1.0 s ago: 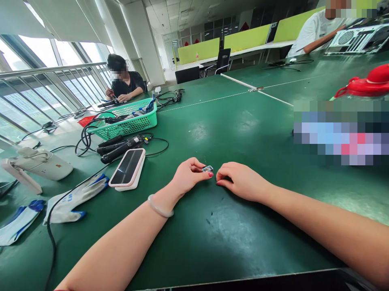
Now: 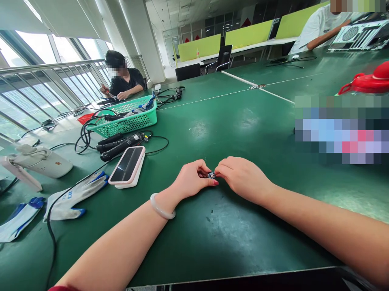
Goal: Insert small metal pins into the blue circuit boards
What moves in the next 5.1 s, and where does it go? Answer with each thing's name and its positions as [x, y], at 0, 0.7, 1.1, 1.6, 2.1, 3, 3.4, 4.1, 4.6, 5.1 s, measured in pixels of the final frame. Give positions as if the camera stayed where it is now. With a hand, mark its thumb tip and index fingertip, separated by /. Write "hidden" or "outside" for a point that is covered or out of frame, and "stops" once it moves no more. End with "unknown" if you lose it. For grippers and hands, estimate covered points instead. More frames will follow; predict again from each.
small blue circuit board: hidden hidden hidden hidden [190, 162] [205, 167] [211, 169] [212, 170] [205, 167] [204, 166]
left hand: [219, 184]/[206, 176] [217, 172]/[214, 166] [185, 163]/[188, 159] [160, 158]/[162, 157] [190, 155]/[194, 151] [206, 170]/[212, 162] [213, 176]/[217, 164] [212, 177]/[219, 166] [207, 173]/[212, 162] [206, 169]/[208, 163]
right hand: [220, 173]/[219, 178] [213, 176]/[216, 173] [219, 166]/[221, 166] [226, 160]/[225, 161] [215, 177]/[211, 167] [218, 172]/[216, 174] [219, 170]/[217, 172] [221, 171]/[216, 170] [216, 174]/[214, 173] [217, 175]/[217, 180]

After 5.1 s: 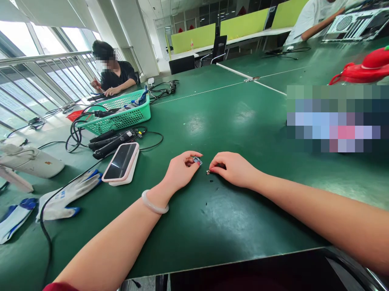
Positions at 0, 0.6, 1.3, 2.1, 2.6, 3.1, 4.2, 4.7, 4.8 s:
small blue circuit board: [198, 160] [202, 165] [205, 169] [202, 167] [203, 169] [201, 160] [206, 166] stops
left hand: [200, 163]/[202, 157] [204, 169]/[203, 162] [212, 177]/[204, 169] [206, 173]/[199, 168] [212, 177]/[203, 170] [206, 168]/[197, 161] [213, 174]/[201, 166] [211, 171]/[200, 166] [211, 170]/[200, 165]
right hand: [211, 169]/[212, 173] [216, 164]/[215, 168] [210, 167]/[209, 171] [212, 166]/[211, 171] [211, 167]/[208, 171] [212, 177]/[212, 176] [211, 163]/[213, 166] [213, 165]/[212, 167] [215, 166]/[210, 168]

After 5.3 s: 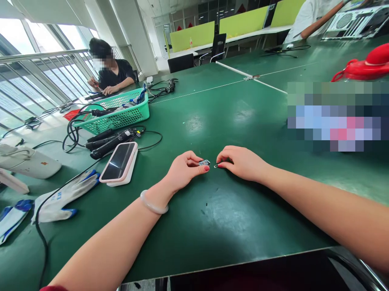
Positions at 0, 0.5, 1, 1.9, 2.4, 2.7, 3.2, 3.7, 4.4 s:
left hand: [210, 169]/[200, 164] [211, 171]/[202, 166] [211, 172]/[202, 167] [213, 177]/[203, 168] [210, 170]/[204, 163] [209, 167]/[209, 161] [156, 155]/[160, 152] [162, 151]/[166, 150] [194, 158]/[196, 157]
right hand: [220, 164]/[219, 165] [218, 160]/[218, 165] [216, 165]/[216, 168] [214, 164]/[211, 169] [210, 167]/[210, 165] [205, 171]/[210, 170] [215, 163]/[214, 167] [215, 164]/[214, 168] [205, 175]/[199, 165]

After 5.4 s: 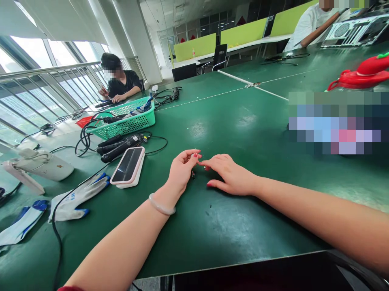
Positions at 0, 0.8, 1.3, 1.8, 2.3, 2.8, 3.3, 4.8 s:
small blue circuit board: hidden [203, 163] [195, 159] [209, 164] [213, 164] [212, 166] [212, 168] [202, 161]
left hand: [198, 153]/[199, 152] [203, 155]/[208, 157] [200, 159]/[201, 154] [213, 170]/[214, 159] [215, 170]/[213, 156] [211, 172]/[213, 153] [211, 172]/[215, 151] [205, 164]/[208, 160]
right hand: [207, 184]/[197, 165] [217, 161]/[215, 167] [215, 177]/[214, 181] [220, 162]/[219, 163] [217, 166]/[216, 161] [216, 167]/[215, 155] [217, 168]/[213, 153] [222, 171]/[221, 174]

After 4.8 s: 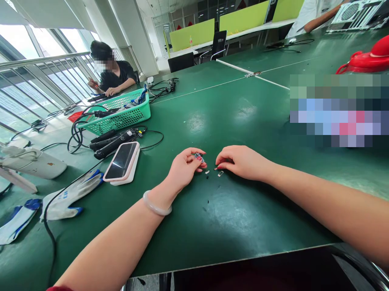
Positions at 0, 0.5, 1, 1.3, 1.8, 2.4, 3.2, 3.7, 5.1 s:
small blue circuit board: [198, 156] [200, 158] [206, 159] [207, 163] [199, 160] [205, 164] [199, 160] [207, 163] [209, 166]
left hand: [202, 159]/[205, 155] [201, 161]/[204, 154] [210, 163]/[211, 156] [213, 169]/[209, 161] [202, 165]/[200, 158] [211, 170]/[206, 164] [203, 164]/[199, 159] [213, 172]/[204, 165] [215, 173]/[208, 165]
right hand: [219, 166]/[219, 168] [218, 163]/[219, 169] [217, 159]/[215, 164] [214, 162]/[212, 165] [210, 169]/[210, 170] [212, 162]/[211, 166] [208, 176]/[208, 179] [217, 156]/[210, 157] [219, 168]/[219, 172]

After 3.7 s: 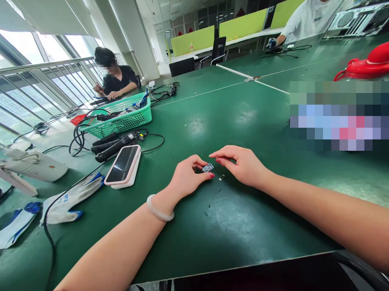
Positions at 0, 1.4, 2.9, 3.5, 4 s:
left hand: [214, 176]/[205, 169] [216, 177]/[209, 169] [214, 172]/[210, 164] [180, 157]/[185, 152] [159, 159]/[161, 156]
right hand: [218, 160]/[211, 161] [220, 172]/[220, 176] [215, 168]/[215, 166] [214, 164]/[217, 164] [218, 161]/[219, 163]

